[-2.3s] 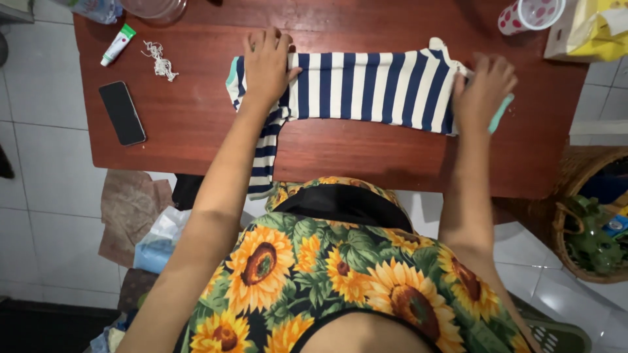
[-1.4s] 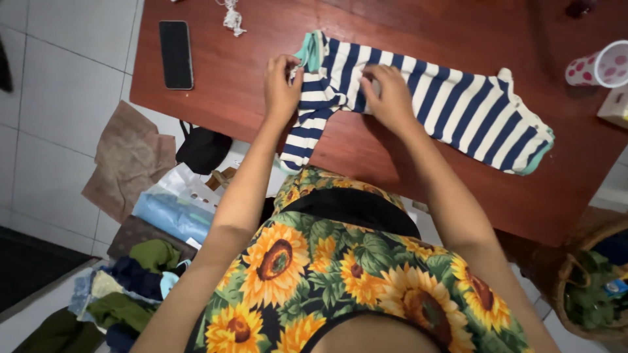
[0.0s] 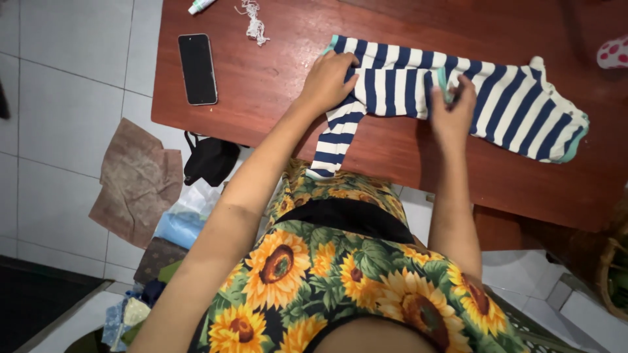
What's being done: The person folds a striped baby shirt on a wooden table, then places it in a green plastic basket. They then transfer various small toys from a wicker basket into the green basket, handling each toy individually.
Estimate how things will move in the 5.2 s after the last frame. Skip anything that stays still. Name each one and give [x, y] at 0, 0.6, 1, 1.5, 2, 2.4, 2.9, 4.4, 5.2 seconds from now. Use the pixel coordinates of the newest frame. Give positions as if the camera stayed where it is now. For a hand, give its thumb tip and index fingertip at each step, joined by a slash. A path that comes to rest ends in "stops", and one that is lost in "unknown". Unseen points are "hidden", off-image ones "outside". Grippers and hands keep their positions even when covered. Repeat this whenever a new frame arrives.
navy and white striped baby shirt: [446, 95] [450, 97] [451, 97] [455, 97] [445, 94] [443, 97] [445, 112] [458, 86] [463, 90]
left hand: [357, 77]/[356, 68] [364, 63]/[358, 61] [362, 61]/[352, 54] [365, 101]/[375, 76] [307, 138]/[304, 140] [320, 172]/[307, 160] [350, 187]/[351, 183] [361, 62]/[352, 37] [365, 66]/[359, 32]
right hand: [438, 89]/[453, 80] [443, 80]/[445, 89] [461, 89]/[467, 84] [407, 97]/[419, 72] [411, 94]/[425, 70] [411, 97]/[421, 73] [355, 206]/[342, 174] [470, 87]/[486, 67] [416, 91]/[429, 64]

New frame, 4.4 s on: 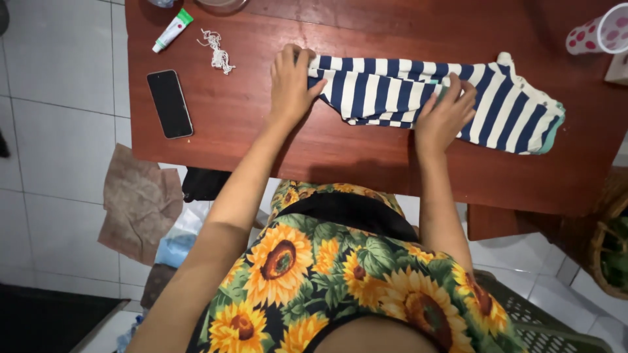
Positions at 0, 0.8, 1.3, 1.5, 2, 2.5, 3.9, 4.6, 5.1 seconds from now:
navy and white striped baby shirt: [422, 96] [428, 100] [430, 105] [434, 109] [478, 110] [500, 110] [498, 111] [501, 112] [521, 117]
left hand: [325, 81]/[312, 59] [329, 85]/[319, 52] [318, 76]/[293, 69] [330, 78]/[324, 70] [435, 148]/[424, 146] [476, 153]/[470, 132] [475, 164]/[480, 157] [450, 121]/[436, 94] [537, 135]/[513, 122]
right hand: [435, 95]/[447, 75] [382, 104]/[392, 76] [389, 107]/[399, 79] [370, 109]/[399, 74] [423, 83]/[417, 105] [514, 100]/[508, 91] [550, 124]/[583, 98] [493, 125]/[505, 100] [462, 134]/[483, 106]

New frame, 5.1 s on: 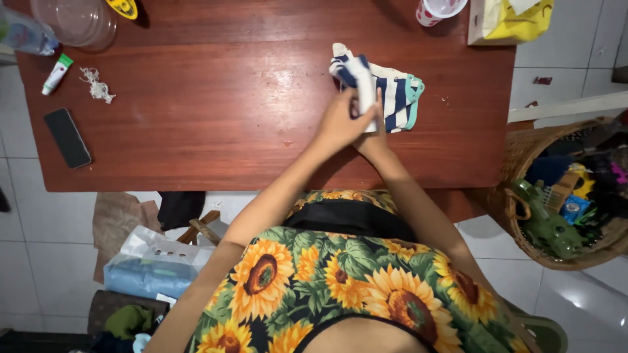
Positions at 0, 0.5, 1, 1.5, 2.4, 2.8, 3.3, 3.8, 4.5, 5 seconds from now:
navy and white striped baby shirt: [378, 93] [383, 86] [387, 84] [383, 82] [374, 97] [358, 128] [334, 179] [399, 222] [478, 350] [424, 332]
left hand: [379, 107]/[365, 99] [402, 102]/[407, 76] [406, 114]/[417, 82] [401, 116]/[411, 86] [366, 97]/[354, 85] [360, 121]/[359, 109] [333, 173]/[342, 167] [397, 197]/[404, 181] [499, 322]/[498, 326] [423, 342]/[435, 346]
right hand: [339, 120]/[352, 89] [375, 113]/[378, 96] [430, 115]/[426, 109] [405, 66]/[412, 57] [399, 71]/[412, 87] [387, 107]/[380, 114] [340, 188]/[351, 171] [419, 234]/[438, 227] outside [424, 342]/[414, 326]

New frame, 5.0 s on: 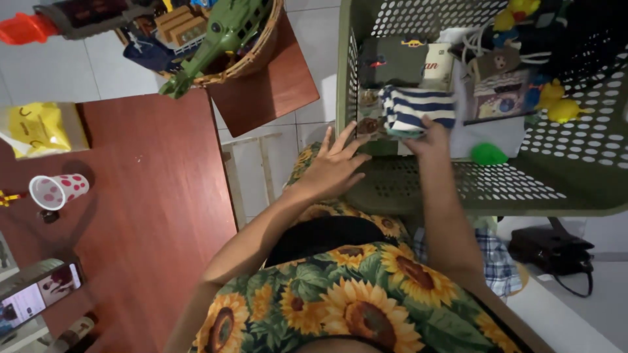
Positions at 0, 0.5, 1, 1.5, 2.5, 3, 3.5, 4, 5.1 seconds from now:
navy and white striped baby shirt: [417, 110] [392, 106] [388, 103] [387, 103] [383, 101] [379, 99] [378, 101] [381, 107] [391, 102]
green toy helicopter: [228, 29] [228, 29] [228, 29] [228, 29] [228, 29] [228, 29] [228, 29] [228, 29] [215, 21]
left hand: [363, 173]/[368, 158] [363, 174]/[370, 159] [363, 171]/[371, 157] [362, 171]/[369, 157] [362, 169]/[368, 156] [361, 167]/[368, 156] [360, 167]/[363, 153] [296, 133]/[305, 122] [187, 49]/outside
right hand: [425, 113]/[413, 118] [389, 113]/[395, 119] [382, 109]/[383, 114] [387, 105]/[395, 118] [372, 100]/[410, 81] [375, 89]/[410, 52] [370, 93]/[371, 61] [364, 86]/[370, 64] outside

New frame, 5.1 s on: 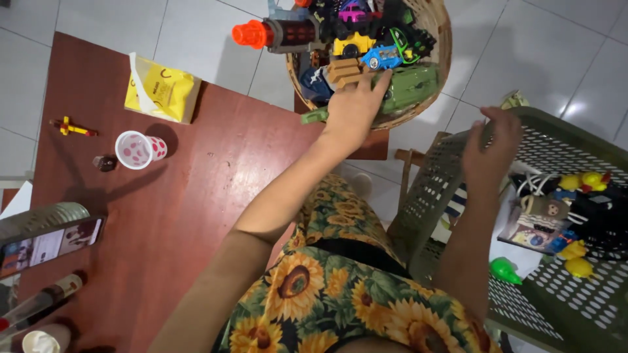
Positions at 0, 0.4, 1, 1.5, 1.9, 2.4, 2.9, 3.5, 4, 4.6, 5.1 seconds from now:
green toy helicopter: [392, 93] [360, 138] [414, 135] [518, 213] [552, 262] [603, 300] [558, 278] [596, 276] [577, 265] [565, 261] [571, 271]
left hand: [353, 100]/[387, 70] [324, 138]/[358, 118] [394, 143]/[400, 112] [530, 220]/[478, 174] [537, 247]/[521, 224] [497, 253]/[493, 243] [480, 250]/[482, 249] [486, 253]/[489, 253] [493, 258]/[495, 258] stops
right hand: [481, 124]/[481, 112] [379, 161]/[406, 110] [407, 180]/[436, 150] [569, 248]/[534, 206] [531, 284]/[565, 260] [581, 289]/[597, 299] [535, 264]/[551, 295] [560, 276]/[598, 287] [543, 268]/[581, 271] [533, 266]/[561, 267] [578, 274]/[598, 261]

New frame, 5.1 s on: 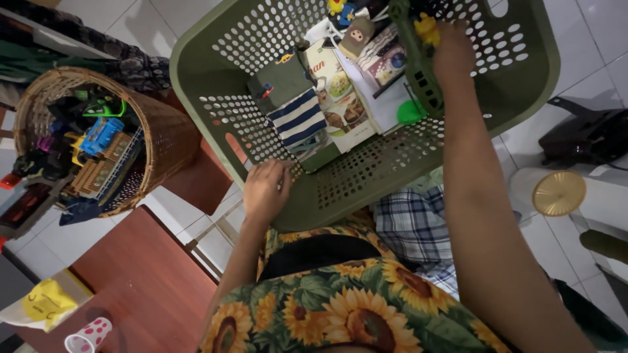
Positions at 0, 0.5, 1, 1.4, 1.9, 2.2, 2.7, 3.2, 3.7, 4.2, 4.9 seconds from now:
yellow rubber duck toy: [428, 29] [428, 29] [429, 3] hidden hidden hidden hidden hidden hidden hidden hidden
small blue and red toy: [416, 37] [416, 37] [416, 37] [416, 37] [416, 37] [416, 37] [416, 37] [416, 37] [421, 37] [428, 9] outside
right hand: [445, 49]/[442, 21] [444, 44]/[438, 23] [441, 15]/outside outside outside outside [439, 23]/[435, 20] [423, 42]/[428, 38] [431, 40]/[437, 35] [445, 9]/[446, 13] outside

